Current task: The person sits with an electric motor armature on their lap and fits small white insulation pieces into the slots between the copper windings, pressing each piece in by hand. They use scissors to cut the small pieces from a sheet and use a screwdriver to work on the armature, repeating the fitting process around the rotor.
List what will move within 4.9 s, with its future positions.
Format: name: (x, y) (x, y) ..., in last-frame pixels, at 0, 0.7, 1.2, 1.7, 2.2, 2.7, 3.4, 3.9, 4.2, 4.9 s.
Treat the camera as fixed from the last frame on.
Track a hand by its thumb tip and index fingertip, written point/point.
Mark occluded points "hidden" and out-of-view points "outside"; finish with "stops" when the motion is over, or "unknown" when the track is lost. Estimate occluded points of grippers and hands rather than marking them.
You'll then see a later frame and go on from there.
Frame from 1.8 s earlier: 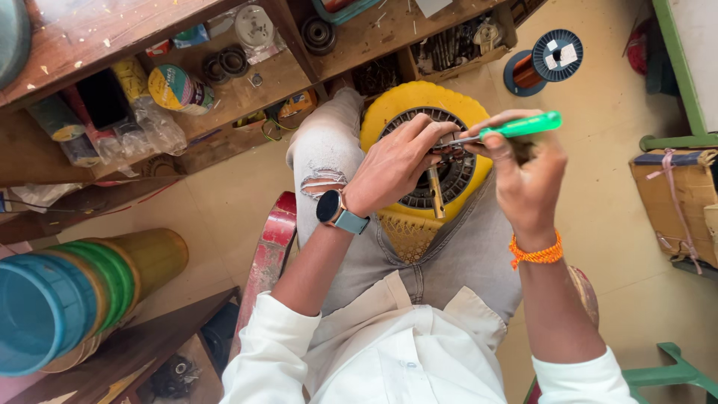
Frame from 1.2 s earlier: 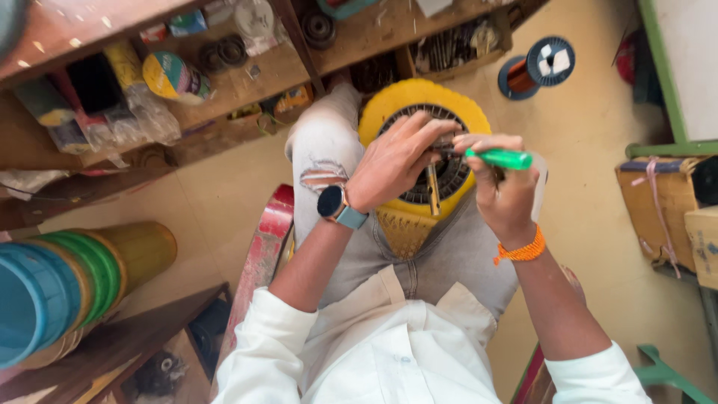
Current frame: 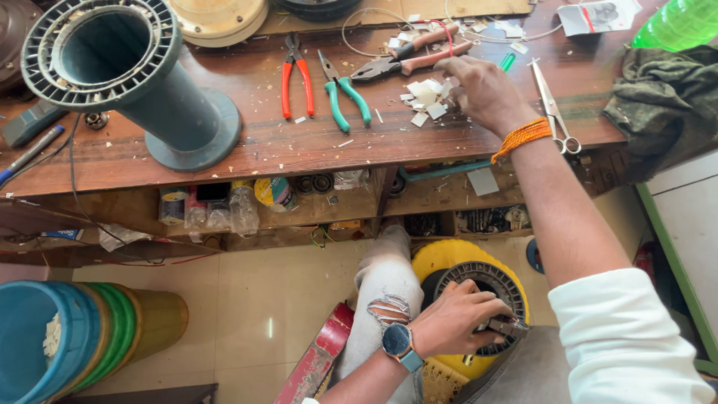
motor armature with copper windings and shaft: (497, 327) (485, 315) stops
steel scissors: (553, 110) (553, 110) (553, 110) (565, 135) (583, 267) (556, 318) (551, 314) (641, 312) (664, 297) (631, 290)
small white insulation piece: hidden (563, 179) (532, 245) (487, 215) (507, 241) (522, 264) (522, 260) (517, 253) (524, 266) (544, 282)
left hand: (497, 346)/(507, 315) (464, 247)/(480, 252) (527, 246)/(536, 230) (484, 218)/(483, 204) (501, 233)/(503, 232) (520, 255)/(518, 255) (520, 249)/(517, 253) (520, 250)/(528, 246) (526, 269)/(524, 237) (543, 290)/(543, 284)
right hand: (453, 86)/(436, 64) (565, 183)/(566, 181) (545, 248)/(553, 250) (564, 142)/(572, 124) (532, 303)/(523, 286) (520, 367)/(502, 335) (528, 362)/(514, 341) (591, 331)/(561, 308) (561, 290)/(562, 270) (539, 286)/(557, 278)

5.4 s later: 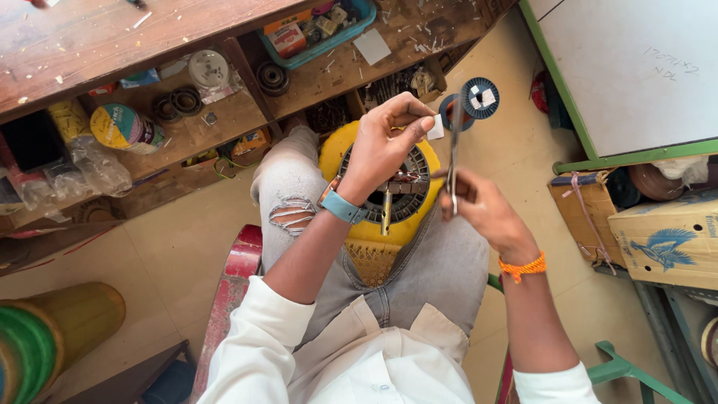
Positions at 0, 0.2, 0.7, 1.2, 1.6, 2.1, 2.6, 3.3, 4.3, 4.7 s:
steel scissors: (454, 151) (454, 174) (447, 171) (447, 172) (448, 172) (486, 155) (443, 174) (446, 175) (491, 118) outside
small white insulation piece: (434, 127) (431, 130) (433, 130) (435, 130) (433, 129) (419, 106) (428, 109) (437, 125) (414, 97) (404, 87)
left hand: (430, 120)/(430, 118) (427, 123)/(427, 123) (428, 123)/(430, 123) (429, 121)/(431, 123) (428, 120)/(430, 122) (411, 103)/(413, 105) (417, 107)/(421, 99) (428, 120)/(432, 116) (409, 98)/(413, 102) (395, 92)/(392, 83)
right hand: (442, 199)/(434, 174) (447, 236)/(428, 201) (443, 233)/(425, 208) (442, 231)/(428, 206) (446, 228)/(437, 217) (464, 210)/(455, 201) (436, 235)/(428, 202) (439, 240)/(435, 221) (485, 177)/(470, 163) outside

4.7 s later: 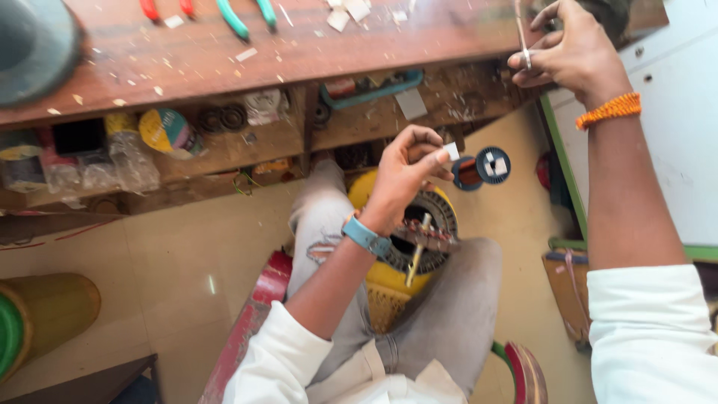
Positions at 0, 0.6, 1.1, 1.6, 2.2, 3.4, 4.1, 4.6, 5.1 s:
steel scissors: (523, 36) hidden hidden hidden hidden outside stops
small white insulation piece: (451, 151) (471, 191) (483, 298) (458, 302) (459, 294) (435, 300) (432, 290) (436, 300) (430, 294)
left hand: (442, 154)/(439, 146) (465, 183)/(461, 176) (478, 300)/(480, 292) (451, 301)/(453, 297) (454, 299)/(456, 291) (435, 301)/(431, 298) (440, 304)/(435, 304) (448, 310)/(440, 303) (435, 305)/(432, 295)
right hand: (518, 60)/(530, 36) (472, 181)/(476, 174) (484, 293)/(491, 296) (465, 304)/(472, 300) (458, 294)/(455, 292) (433, 298)/(444, 296) (428, 288)/(426, 278) (426, 292)/(431, 283) (426, 292)/(432, 281)

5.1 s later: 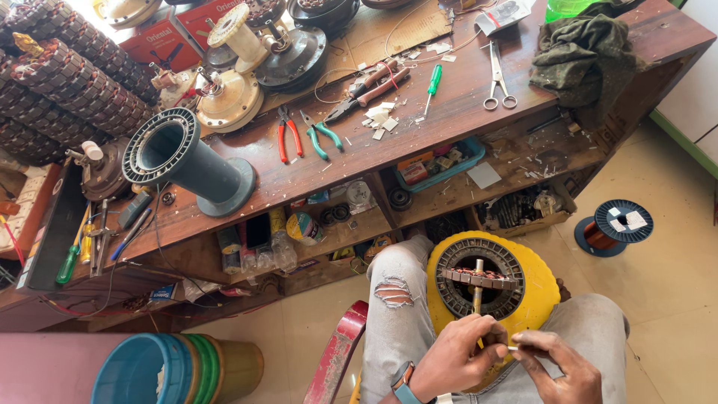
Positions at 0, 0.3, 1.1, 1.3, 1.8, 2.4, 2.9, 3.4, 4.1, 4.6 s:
motor armature with copper windings and shaft: (479, 279) (479, 279) (479, 279) (479, 279) (484, 283) (481, 262) (477, 263) (478, 264) (481, 268) (480, 275)
small white insulation piece: (512, 349) (518, 347) (509, 358) (508, 357) (530, 321) (489, 278) (490, 280) (495, 266) (495, 272) (491, 282)
left hand: (504, 352)/(499, 342) (508, 359)/(507, 343) (505, 358)/(499, 348) (508, 359)/(501, 351) (477, 294)/(491, 262) (478, 270)/(486, 235) (477, 267)/(481, 251) (484, 271)/(488, 254) (484, 278)/(490, 257) (480, 284)/(493, 260)
right hand: (519, 355)/(523, 341) (526, 355)/(524, 349) (518, 362)/(514, 361) (518, 367)/(515, 370) (535, 323)/(538, 322) (493, 280)/(498, 278) (493, 280)/(501, 281) (500, 268)/(507, 268) (503, 274)/(505, 268) (499, 286)/(502, 282)

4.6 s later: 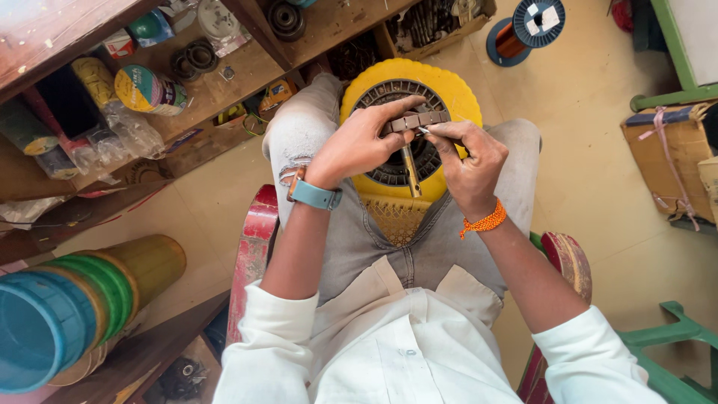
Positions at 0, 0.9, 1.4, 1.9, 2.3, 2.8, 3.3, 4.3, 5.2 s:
motor armature with copper windings and shaft: (409, 123) (415, 118) (422, 143) (446, 140) (438, 148) (435, 150) (439, 153) (447, 161) (454, 152)
dark empty spool with ribbed rim: (402, 134) (402, 134) (402, 134) (431, 119) (426, 120) (426, 120) (423, 123) (431, 132) (432, 134)
left hand: (411, 136)/(425, 101) (414, 131)/(422, 108) (412, 156)/(427, 127) (442, 157)/(453, 121) (446, 165)/(428, 129) (439, 159)/(423, 137) (441, 166)/(426, 139) (443, 180)/(439, 147) (451, 175)/(450, 154)
right hand: (431, 134)/(436, 129) (434, 137)/(422, 125) (432, 152)/(429, 148) (447, 146)/(453, 114) (448, 157)/(450, 122) (441, 155)/(446, 136) (449, 159)/(453, 128) (482, 165)/(471, 135) (523, 66)/(506, 68)

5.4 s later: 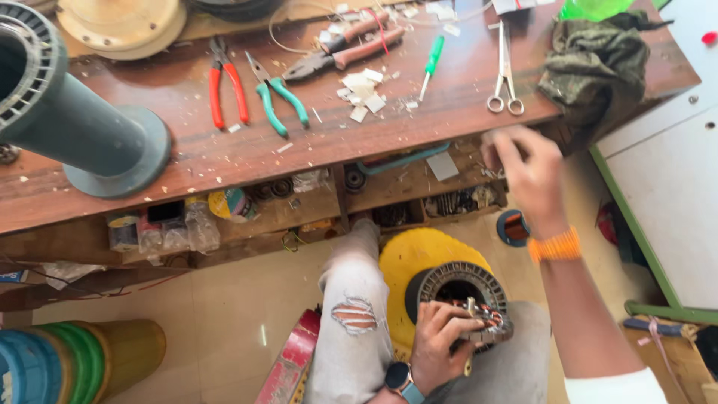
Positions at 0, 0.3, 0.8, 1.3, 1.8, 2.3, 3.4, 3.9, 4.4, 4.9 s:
motor armature with copper windings and shaft: (480, 323) (481, 324) (473, 324) (473, 324) (474, 324) (473, 323) (473, 302) (473, 303) stops
green-handled screwdriver: (432, 64) (429, 53) (618, 324) (551, 354) (534, 358) (527, 357) (536, 309) (527, 310) (552, 320) (531, 309)
left hand: (477, 345)/(478, 325) (472, 341)/(479, 317) (473, 350)/(475, 322) (459, 354)/(475, 323) (459, 350)/(486, 323) (461, 344)/(485, 320) (481, 317)/(479, 288) (477, 314)/(478, 291) (460, 310)/(464, 285) (469, 318)/(479, 289)
right hand: (501, 142)/(491, 151) (415, 58)/(437, 22) (620, 334)/(639, 322) (536, 364)/(553, 355) (512, 363)/(525, 354) (502, 354)/(511, 341) (523, 314)/(530, 300) (514, 310)/(517, 296) (539, 314)/(540, 301) (513, 304)/(521, 293)

